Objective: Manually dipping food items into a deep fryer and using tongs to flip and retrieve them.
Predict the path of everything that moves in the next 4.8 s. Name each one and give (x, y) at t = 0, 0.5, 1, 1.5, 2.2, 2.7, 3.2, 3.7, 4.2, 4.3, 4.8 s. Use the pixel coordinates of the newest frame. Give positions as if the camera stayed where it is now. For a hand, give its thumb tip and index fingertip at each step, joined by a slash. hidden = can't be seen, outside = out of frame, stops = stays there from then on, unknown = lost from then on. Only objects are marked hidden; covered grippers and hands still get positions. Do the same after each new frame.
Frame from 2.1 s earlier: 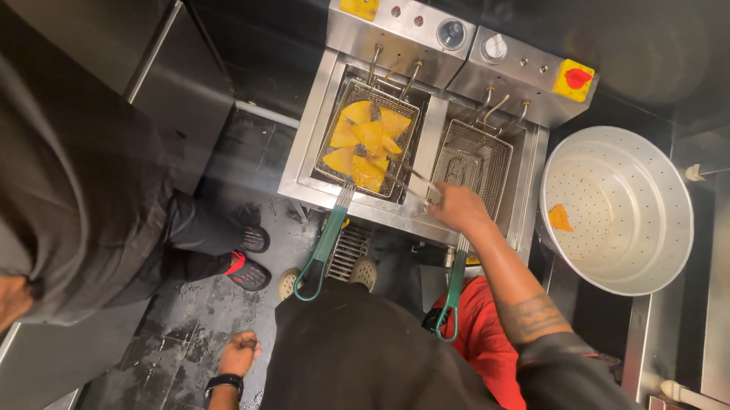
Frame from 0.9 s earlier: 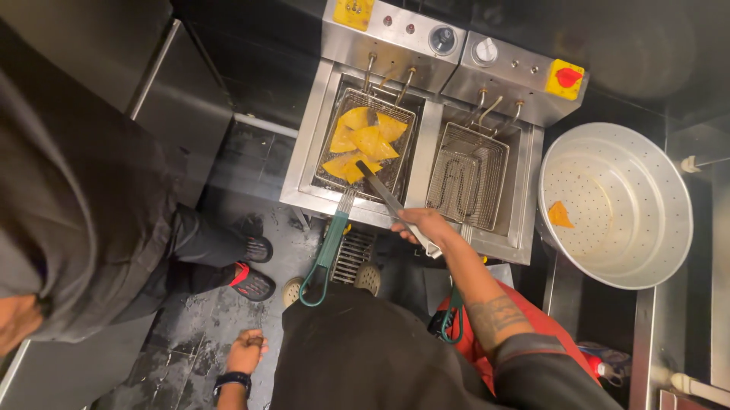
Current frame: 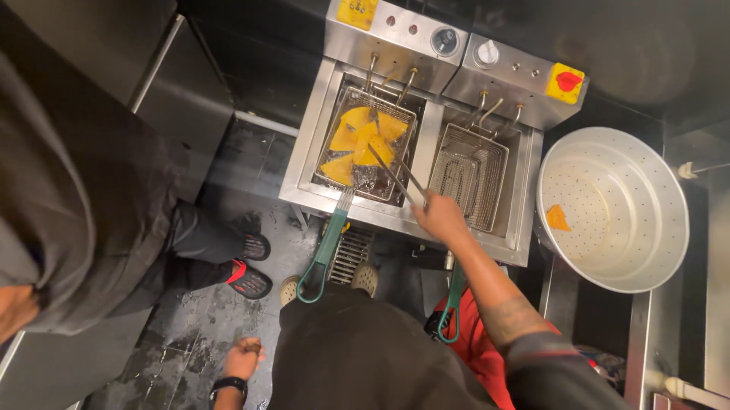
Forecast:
metal tongs: (403, 180) (392, 186) (394, 192) (388, 193) (400, 168) (393, 181) (405, 160) (414, 175) (396, 174) (398, 167) (415, 137)
left hand: (256, 343)/(259, 338) (256, 346)/(258, 343) (254, 346)/(257, 342) (254, 343)/(257, 338) (256, 339)/(258, 335) (257, 343)/(259, 339) (260, 342)/(263, 338) (262, 353)/(264, 348) (260, 345)/(262, 341) (259, 348)/(262, 344) (263, 356)/(265, 352)
right hand: (412, 208)/(423, 195) (407, 212)/(418, 201) (411, 218)/(418, 212) (400, 197)/(395, 202) (413, 198)/(422, 187) (410, 206)/(420, 188) (410, 164)/(401, 174) (418, 198)/(430, 183) (408, 196)/(417, 182) (413, 189)/(419, 183) (421, 145)/(425, 152)

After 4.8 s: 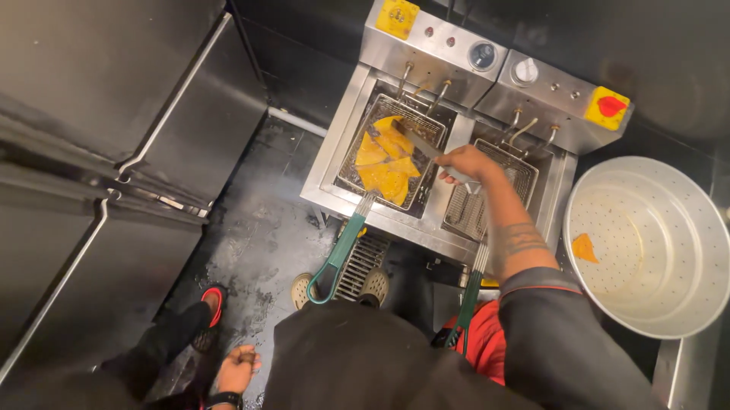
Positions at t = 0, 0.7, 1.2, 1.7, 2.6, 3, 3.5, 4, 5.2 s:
metal tongs: (431, 151) (424, 116) (406, 115) (433, 120) (435, 177) (444, 240) (436, 255) (412, 232) (481, 243)
wire fryer basket with green handle: (390, 163) (390, 163) (390, 163) (390, 163) (390, 163) (409, 164) (395, 159) (402, 164) (442, 169)
batch of yellow triangular chips: (386, 161) (383, 165) (383, 171) (387, 167) (397, 165) (405, 161) (402, 156) (400, 148) (423, 140)
left hand: (252, 351)/(255, 347) (259, 369)/(260, 365) (263, 371)/(266, 369) (274, 357)/(275, 351) (285, 322)/(290, 319) (366, 247)/(373, 254) (363, 262)/(358, 265) (361, 271)/(357, 270) (368, 265)/(363, 269)
right hand: (436, 161)/(439, 168) (451, 128)/(451, 112) (437, 110)/(430, 101) (457, 134)/(457, 125) (439, 196)/(437, 189) (443, 268)/(441, 258) (423, 303)/(438, 286) (408, 273)/(431, 252) (455, 289)/(478, 272)

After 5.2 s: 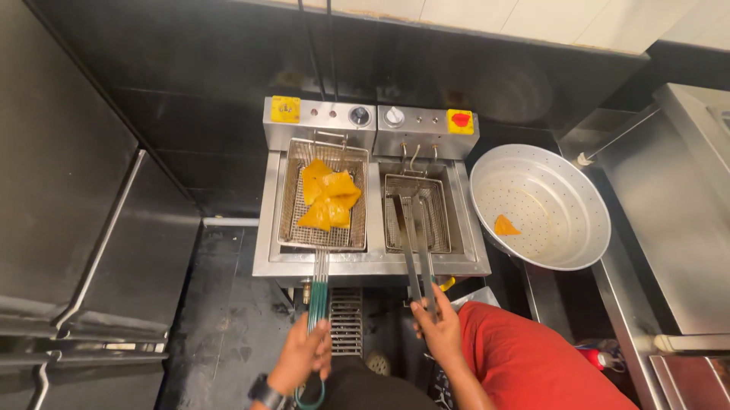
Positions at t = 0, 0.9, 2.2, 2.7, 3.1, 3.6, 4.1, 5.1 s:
metal tongs: (417, 260) (436, 268) (395, 253) (511, 285) (573, 320) (578, 321) (573, 309) (464, 274)
wire fryer basket with green handle: (324, 205) (341, 196) (343, 173) (457, 161) (552, 180) (542, 193) (493, 135) (316, 215)
batch of yellow triangular chips: (328, 196) (338, 196) (343, 178) (430, 158) (523, 176) (522, 238) stops
left hand: (328, 323)/(326, 329) (336, 331)/(333, 330) (351, 299)/(354, 300) (424, 296)/(420, 296) (494, 255)/(496, 245) (484, 254)/(494, 237) (471, 258)/(466, 252) (317, 314)/(314, 312)
right hand: (415, 309)/(428, 285) (433, 316)/(443, 293) (397, 267)/(391, 263) (504, 301)/(496, 299) (560, 333)/(551, 327) (566, 334)/(560, 327) (564, 324)/(555, 320) (460, 296)/(453, 301)

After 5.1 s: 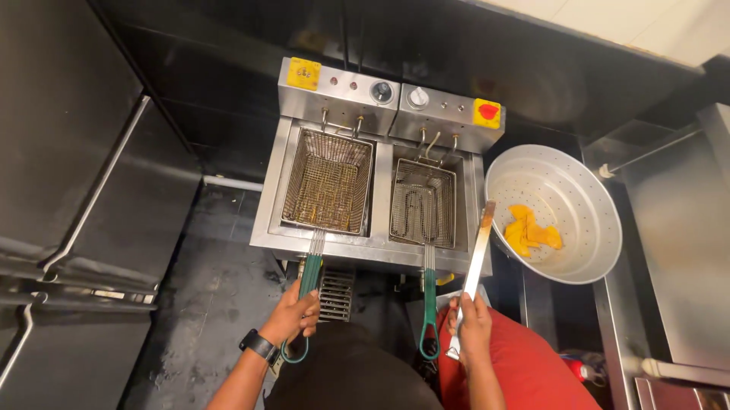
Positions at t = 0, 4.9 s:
metal tongs: (473, 273) (451, 221)
wire fryer basket with green handle: (327, 191) (342, 188)
left hand: (318, 294)/(315, 292) (278, 359)/(276, 356)
right hand: (466, 295)/(458, 299) (454, 239)/(468, 235)

